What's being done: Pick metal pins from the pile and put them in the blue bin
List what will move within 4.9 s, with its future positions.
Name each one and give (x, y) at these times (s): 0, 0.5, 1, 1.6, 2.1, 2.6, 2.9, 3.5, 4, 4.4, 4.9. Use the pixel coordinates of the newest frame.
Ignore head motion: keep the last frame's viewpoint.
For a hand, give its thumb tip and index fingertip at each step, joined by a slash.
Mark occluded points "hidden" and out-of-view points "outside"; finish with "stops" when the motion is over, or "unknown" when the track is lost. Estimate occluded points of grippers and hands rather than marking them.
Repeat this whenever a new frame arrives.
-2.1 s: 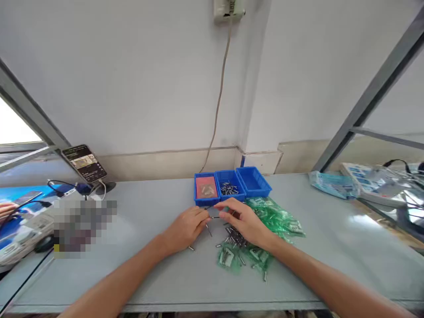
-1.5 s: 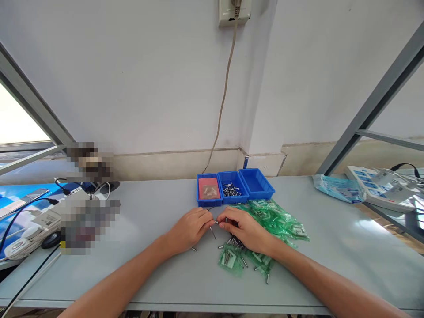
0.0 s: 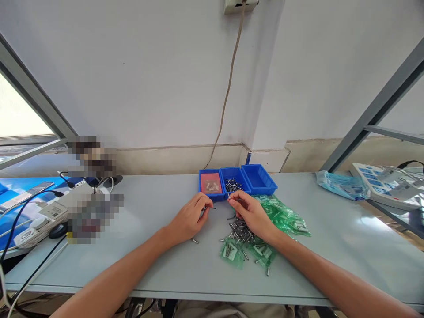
small metal pin: (229, 199) (229, 198) (230, 197) (234, 190) (233, 191) (233, 191) (232, 192) (226, 200) (237, 194) hidden hidden
left hand: (206, 209)/(212, 210) (204, 206)/(211, 211) (203, 206)/(209, 210) (205, 205)/(210, 203) (205, 202)/(209, 202) (208, 208)/(212, 209) (210, 206)/(213, 207) (208, 208)/(209, 210) (210, 212)/(214, 213) (212, 214)/(217, 215) (214, 217)/(219, 221)
right hand: (230, 199)/(230, 203) (231, 199)/(230, 202) (231, 197)/(231, 201) (235, 193)/(235, 198) (236, 192)/(235, 198) (235, 192)/(234, 198) (235, 193)/(233, 199) (230, 201)/(232, 202) (237, 190)/(237, 200) (232, 198)/(229, 196) (226, 214)/(225, 218)

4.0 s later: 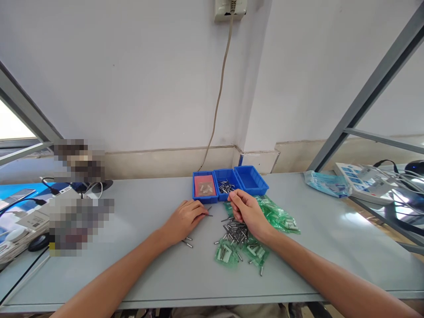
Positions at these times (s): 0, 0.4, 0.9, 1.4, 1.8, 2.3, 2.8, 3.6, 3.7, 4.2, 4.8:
left hand: (205, 214)/(209, 215) (206, 216)/(211, 217) (208, 220)/(213, 223) (212, 233)/(212, 221) (212, 255)/(214, 222) (212, 239)/(213, 219) (209, 233)/(207, 215) (207, 224)/(205, 216) (208, 225)/(206, 214) (208, 225)/(208, 211) (206, 221)/(190, 211)
right hand: (230, 192)/(231, 201) (225, 199)/(222, 198) (220, 216)/(220, 219) (229, 196)/(232, 209) (230, 195)/(232, 208) (230, 196)/(231, 201) (230, 193)/(233, 205) (229, 198)/(235, 202) stops

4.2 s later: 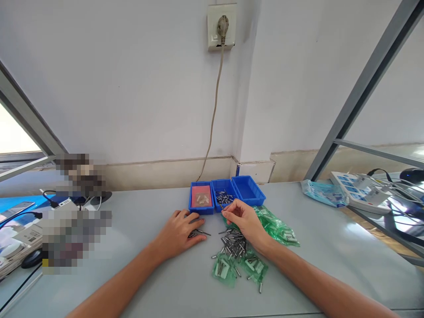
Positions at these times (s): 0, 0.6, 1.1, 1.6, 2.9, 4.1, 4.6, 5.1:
left hand: (206, 239)/(206, 223) (204, 233)/(188, 223) (201, 225)/(190, 211) (203, 230)/(192, 224) (205, 232)/(205, 233) (205, 236)/(201, 230) (196, 236)/(200, 231) (190, 236)/(196, 232)

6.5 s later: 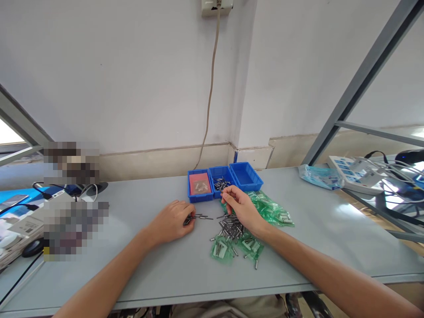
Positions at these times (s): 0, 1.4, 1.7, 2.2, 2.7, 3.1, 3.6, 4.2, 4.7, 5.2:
bunch of metal pins: (188, 219) (175, 219) (176, 219) (179, 220) (188, 217) (193, 218) (192, 217) (192, 219) (181, 219) (181, 217)
left hand: (190, 219)/(191, 219) (173, 217)/(179, 217) (177, 219)/(181, 220) (187, 218)/(189, 219) (191, 216)/(200, 214) (198, 217)/(203, 217) (195, 215)/(199, 218) (201, 221)/(199, 218) (190, 220)/(185, 219) (189, 217)/(184, 220)

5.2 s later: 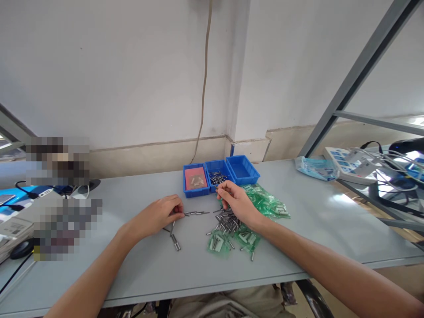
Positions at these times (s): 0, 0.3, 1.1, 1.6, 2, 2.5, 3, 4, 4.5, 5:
bunch of metal pins: (176, 213) (179, 212) (188, 213) (191, 216) (194, 218) (192, 214) stops
left hand: (185, 212)/(180, 215) (188, 213)/(185, 214) (194, 215)/(195, 214) (199, 220)/(198, 214) (204, 220)/(201, 216) (198, 214)/(199, 214) stops

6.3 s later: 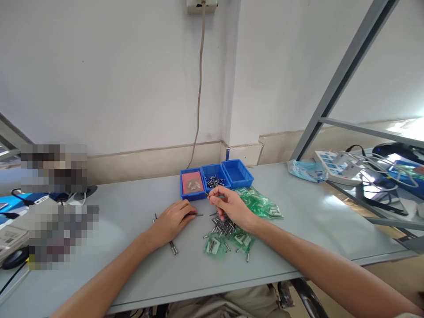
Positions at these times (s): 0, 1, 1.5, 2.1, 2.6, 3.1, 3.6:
right hand: (209, 197)/(211, 199) (209, 199)/(213, 199) (212, 193)/(211, 192) (209, 208)/(209, 212) (215, 193)/(214, 194) (217, 190)/(214, 191) (216, 191)/(216, 192)

